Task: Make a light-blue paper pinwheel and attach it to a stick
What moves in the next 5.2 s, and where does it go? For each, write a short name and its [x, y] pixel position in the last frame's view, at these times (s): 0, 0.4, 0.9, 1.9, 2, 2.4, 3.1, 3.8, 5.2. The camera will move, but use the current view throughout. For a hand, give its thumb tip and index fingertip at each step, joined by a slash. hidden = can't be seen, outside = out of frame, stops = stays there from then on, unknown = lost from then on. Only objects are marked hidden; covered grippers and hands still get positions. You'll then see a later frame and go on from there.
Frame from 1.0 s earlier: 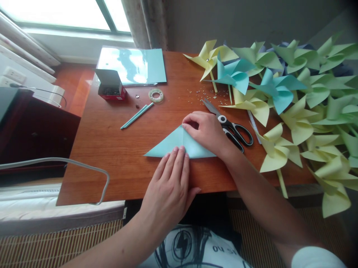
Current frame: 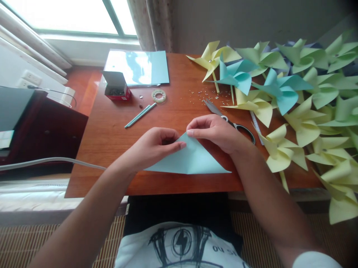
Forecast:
light-blue square paper sheet: [187, 156] [187, 157] [191, 152] [194, 151] [194, 152] [184, 147] [184, 150] [185, 149] [186, 153]
left hand: [187, 146]/[173, 151] [183, 145]/[167, 151] [189, 163]/[189, 149] [200, 170]/[191, 147] [199, 170]/[190, 148] [201, 180]/[194, 157] [213, 204]/[195, 165] [206, 199]/[198, 165] [159, 199]/[150, 168]
right hand: [187, 135]/[188, 136] [187, 135]/[187, 136] [188, 132]/[186, 136] [187, 133]/[188, 132] [186, 133]/[189, 134] [186, 132]/[189, 135] [186, 132]/[189, 134] [199, 148]/[196, 136] [208, 184]/[203, 166]

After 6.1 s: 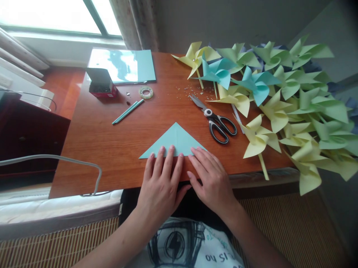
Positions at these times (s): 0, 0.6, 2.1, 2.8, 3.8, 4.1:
light-blue square paper sheet: [176, 141] [176, 142] [196, 124] [190, 130] [187, 141] [186, 143]
left hand: [190, 184]/[183, 156] [187, 182]/[182, 156] [187, 134]/[181, 126] [184, 134]/[179, 132] [186, 137]/[182, 134] [186, 137]/[182, 134]
right hand: [192, 171]/[187, 156] [207, 159]/[205, 149] [186, 169]/[185, 166] [192, 139]/[192, 121] [185, 141]/[182, 131] [186, 141]/[181, 133]

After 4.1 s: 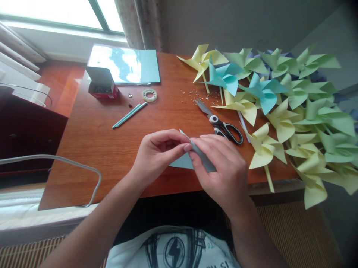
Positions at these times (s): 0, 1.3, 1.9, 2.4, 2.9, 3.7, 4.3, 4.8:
light-blue square paper sheet: [195, 155] [195, 158] [195, 159] [194, 158] [193, 158] [192, 156] [192, 163] [214, 152]
left hand: [195, 149]/[190, 146] [193, 152]/[194, 148] [196, 153]/[195, 152] [194, 150]/[191, 148] [192, 146]/[188, 146] [191, 144]/[185, 144] [197, 151]/[192, 151] [195, 149]/[191, 150]
right hand: [194, 153]/[189, 144] [200, 151]/[195, 150] [199, 150]/[196, 152] [199, 152]/[196, 143] [200, 152]/[199, 147] [202, 149]/[199, 153] [199, 154]/[196, 152] [221, 145]/[221, 143]

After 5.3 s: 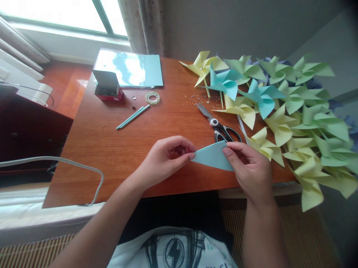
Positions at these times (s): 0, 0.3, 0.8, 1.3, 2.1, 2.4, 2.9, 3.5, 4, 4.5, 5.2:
light-blue square paper sheet: [215, 156] [209, 162] [205, 168] [206, 168] [210, 158] [211, 159] [196, 151] [186, 146] [183, 140] [194, 108] [185, 105]
scissors with black-and-white handles: [217, 126] [217, 126] [217, 126] [217, 126] [217, 126] [217, 126] [217, 126] [217, 126] [217, 126] [222, 117] [211, 121]
left hand: [197, 157]/[196, 154] [194, 145]/[196, 160] [201, 162]/[196, 166] [199, 160]/[194, 166] [194, 149]/[189, 151] [193, 148]/[189, 149] [200, 158]/[193, 158] [193, 146]/[192, 147] [187, 139]/[186, 140] [201, 108]/[192, 116] [187, 102]/[184, 108]
right hand: [223, 150]/[222, 147] [219, 153]/[216, 152] [209, 156]/[206, 156] [207, 149]/[206, 152] [217, 149]/[217, 150] [217, 147]/[217, 148] [206, 141]/[206, 145] [206, 141]/[203, 142] [222, 141]/[222, 130] [215, 132]/[220, 120] [207, 137]/[208, 122]

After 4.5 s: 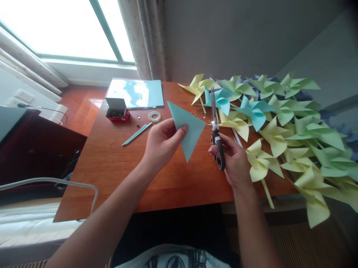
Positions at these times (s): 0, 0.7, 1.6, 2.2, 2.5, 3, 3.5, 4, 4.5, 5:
light-blue square paper sheet: [189, 128] [182, 125] [181, 124] stops
scissors with black-and-white handles: [216, 132] [206, 137] [204, 138] [203, 138] [203, 138] [203, 139] [204, 137] [207, 133] [206, 135] [205, 135]
left hand: [194, 128]/[188, 135] [183, 123]/[181, 127] [182, 122]/[180, 125] [181, 122]/[179, 124] [181, 122]/[180, 124] [181, 122]/[180, 125] [181, 122]/[179, 125] [179, 121]/[178, 123] [180, 122]/[179, 126] [181, 123]/[177, 130]
right hand: [210, 147]/[214, 135] [203, 151]/[204, 137] [201, 154]/[202, 138] [200, 155]/[202, 138] [200, 155]/[201, 138] [200, 155]/[202, 138] [202, 152]/[203, 139] [205, 148]/[208, 135] [212, 147]/[209, 133] [211, 149]/[207, 139]

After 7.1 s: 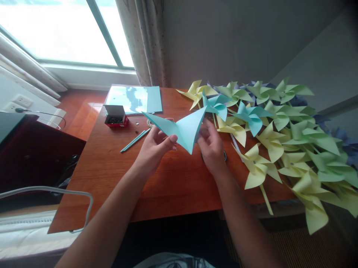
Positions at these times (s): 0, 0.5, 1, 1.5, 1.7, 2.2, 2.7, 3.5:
light-blue square paper sheet: [182, 131] [180, 138] [182, 135] [184, 132] [184, 131] [188, 128] [181, 126] [179, 128]
left hand: [177, 136]/[174, 123] [182, 137]/[178, 127] [181, 143]/[181, 131] [167, 133]/[175, 132] [166, 131]/[174, 130] [157, 121]/[174, 124] [186, 144]/[185, 134] [169, 132]/[170, 133]
right hand: [194, 134]/[199, 117] [196, 136]/[188, 133] [200, 130]/[198, 128] [204, 131]/[202, 126] [204, 131]/[201, 127] [202, 131]/[200, 130] [194, 133]/[194, 128] [198, 135]/[198, 132]

